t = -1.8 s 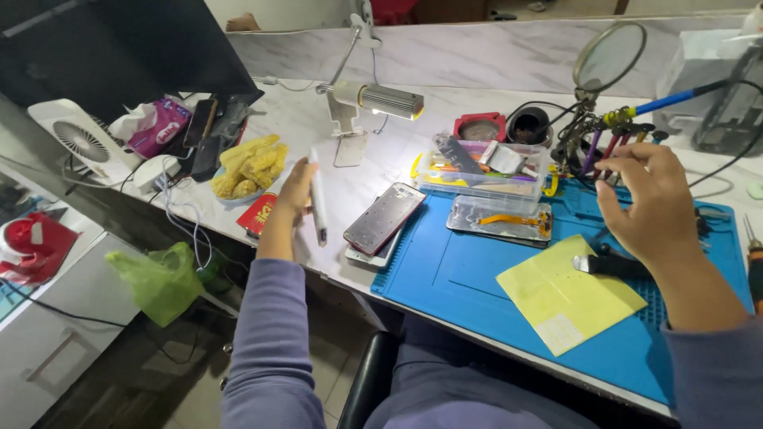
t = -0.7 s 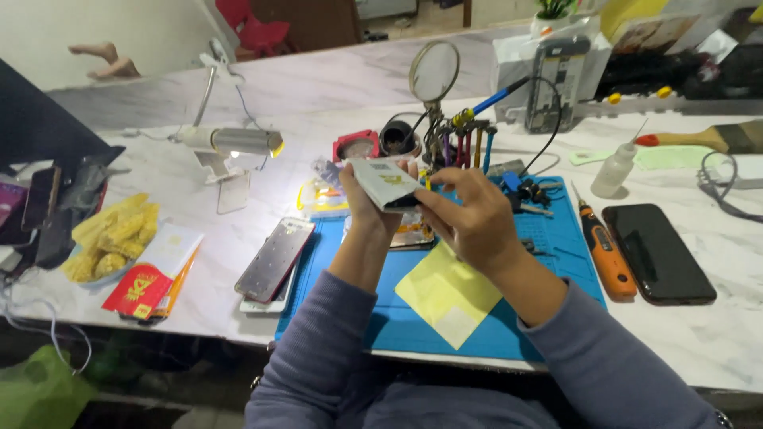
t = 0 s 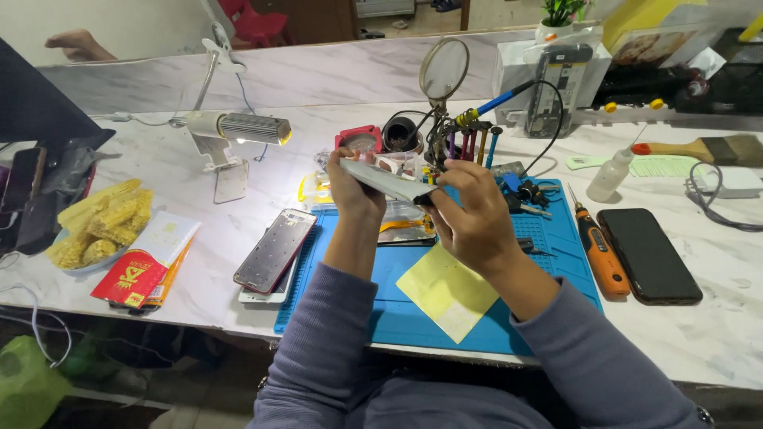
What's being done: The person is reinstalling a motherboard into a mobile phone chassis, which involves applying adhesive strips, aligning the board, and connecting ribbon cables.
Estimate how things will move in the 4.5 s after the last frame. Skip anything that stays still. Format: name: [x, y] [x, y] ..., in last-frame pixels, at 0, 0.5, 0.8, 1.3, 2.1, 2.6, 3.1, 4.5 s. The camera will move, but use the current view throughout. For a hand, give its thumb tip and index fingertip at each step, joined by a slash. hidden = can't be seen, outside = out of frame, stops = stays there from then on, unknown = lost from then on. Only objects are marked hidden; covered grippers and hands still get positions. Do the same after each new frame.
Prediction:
white padded sleeve with QR code: [389, 181] [422, 158] [427, 159] [443, 163] [365, 168] [376, 286] [403, 289] [403, 289]
black phone body with exposed internals: hidden hidden hidden [506, 143] [532, 126] [505, 151] [466, 168] [439, 163]
left hand: [335, 152]/[348, 157] [357, 139]/[366, 145] [355, 142]/[373, 152] [375, 141]/[383, 161] [347, 145]/[349, 161] [392, 239]/[391, 226] [402, 185]/[391, 167] [432, 165]/[430, 156]
right hand: [430, 198]/[434, 197] [476, 163]/[475, 166] [480, 160]/[478, 161] [497, 151]/[495, 163] [596, 123]/[590, 132] [564, 136]/[559, 149] [522, 153]/[518, 162] [489, 168]/[467, 162]

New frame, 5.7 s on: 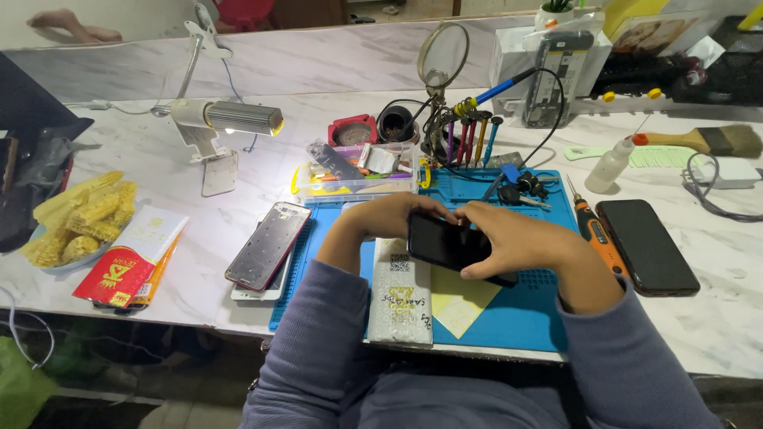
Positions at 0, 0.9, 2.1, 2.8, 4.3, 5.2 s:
white padded sleeve with QR code: [401, 292] [396, 298] [398, 313] [377, 259] [378, 250] [378, 250]
black phone body with exposed internals: [457, 245] [462, 257] [471, 224] [473, 212] [462, 201] [469, 178]
left hand: [431, 246]/[452, 223] [388, 253]/[392, 220] [385, 263]/[387, 233] [360, 202]/[362, 189] [461, 178]/[441, 174] [484, 217]/[433, 146]
right hand: [460, 274]/[456, 227] [468, 285]/[462, 240] [488, 209]/[442, 210] [489, 200]/[442, 195] [482, 183]/[443, 194] [486, 170]/[457, 177]

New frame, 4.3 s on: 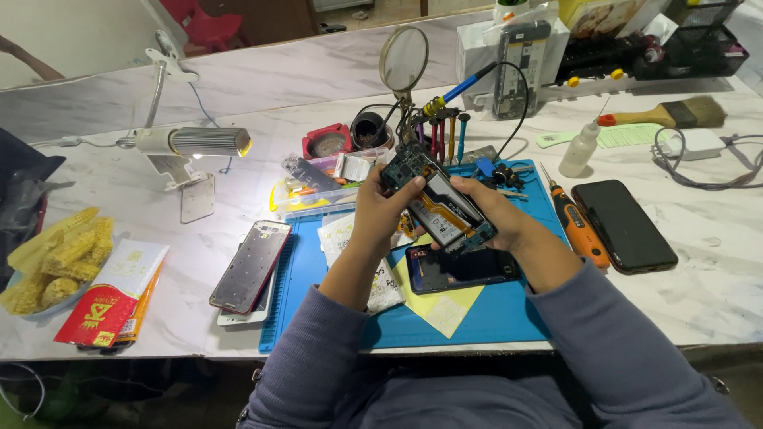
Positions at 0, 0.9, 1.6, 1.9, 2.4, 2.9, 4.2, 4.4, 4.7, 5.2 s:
black phone body with exposed internals: [438, 199] [442, 176] [423, 187] [425, 192] [429, 198] stops
left hand: [433, 177]/[414, 175] [460, 213]/[404, 148] [411, 176]/[413, 165] [417, 177]/[423, 166] [424, 186]/[432, 171] [418, 184]/[424, 163] [420, 185]/[427, 166] stops
right hand: [455, 179]/[420, 194] [457, 166]/[430, 176] [455, 176]/[449, 161] [446, 188]/[448, 185] [450, 194]/[453, 196] [447, 199]/[455, 201] [447, 205]/[457, 208] stops

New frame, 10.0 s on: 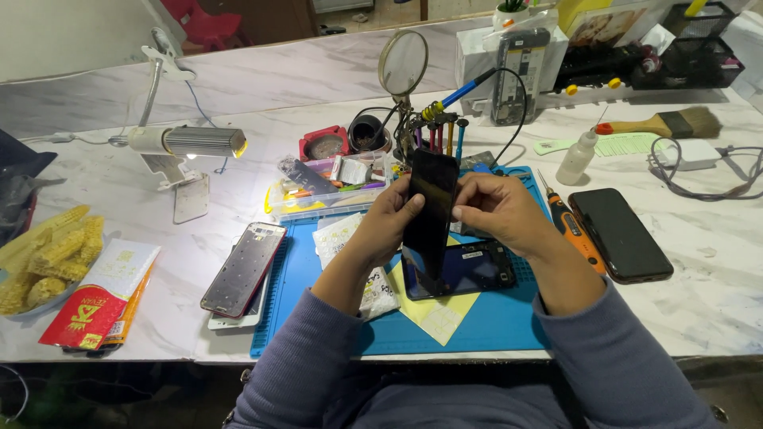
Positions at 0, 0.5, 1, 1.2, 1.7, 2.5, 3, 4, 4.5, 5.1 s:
black phone body with exposed internals: [428, 211] [429, 211] [429, 211] [428, 210] [429, 213] [429, 210] [381, 197] [402, 194] stops
left hand: [426, 196]/[437, 177] [424, 196]/[434, 176] [425, 197]/[435, 175] [426, 197]/[436, 174] [426, 197]/[436, 177] [426, 194]/[437, 179] [358, 164]/[393, 166] [373, 166]/[425, 163] stops
right hand: [445, 213]/[456, 216] [446, 214]/[456, 217] [449, 217]/[459, 219] [449, 217]/[459, 219] [448, 218]/[460, 221] [447, 208]/[454, 212] [476, 241]/[478, 241] [487, 255]/[489, 237] [488, 254]/[481, 231] [492, 235]/[469, 198]

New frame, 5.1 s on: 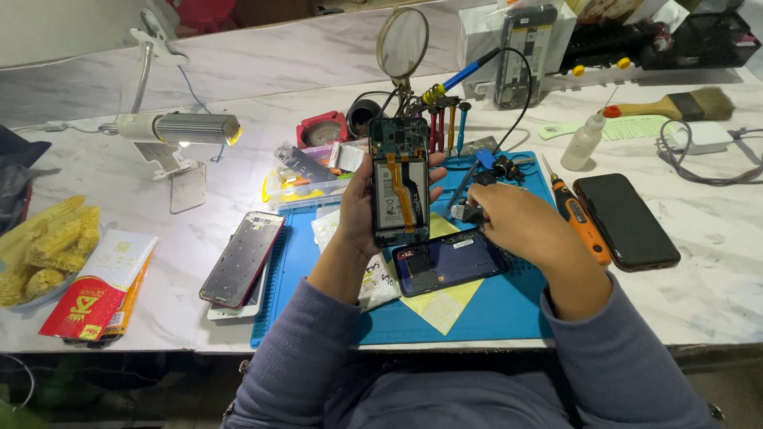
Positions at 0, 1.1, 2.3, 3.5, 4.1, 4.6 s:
black phone body with exposed internals: [399, 181] [386, 184] [407, 169] [407, 164] stops
small black plastic phone module: hidden [447, 184] [419, 207] [424, 203] [434, 189] [462, 175]
left hand: [368, 153]/[426, 146] [350, 157]/[401, 152] [397, 188]/[400, 143] [407, 205]/[392, 142] [397, 201]/[393, 135] [396, 199]/[393, 136]
right hand: [493, 222]/[469, 184] [480, 177]/[469, 184] [443, 210]/[445, 204] [444, 203]/[443, 193] [455, 195]/[449, 183] [481, 184]/[466, 175]

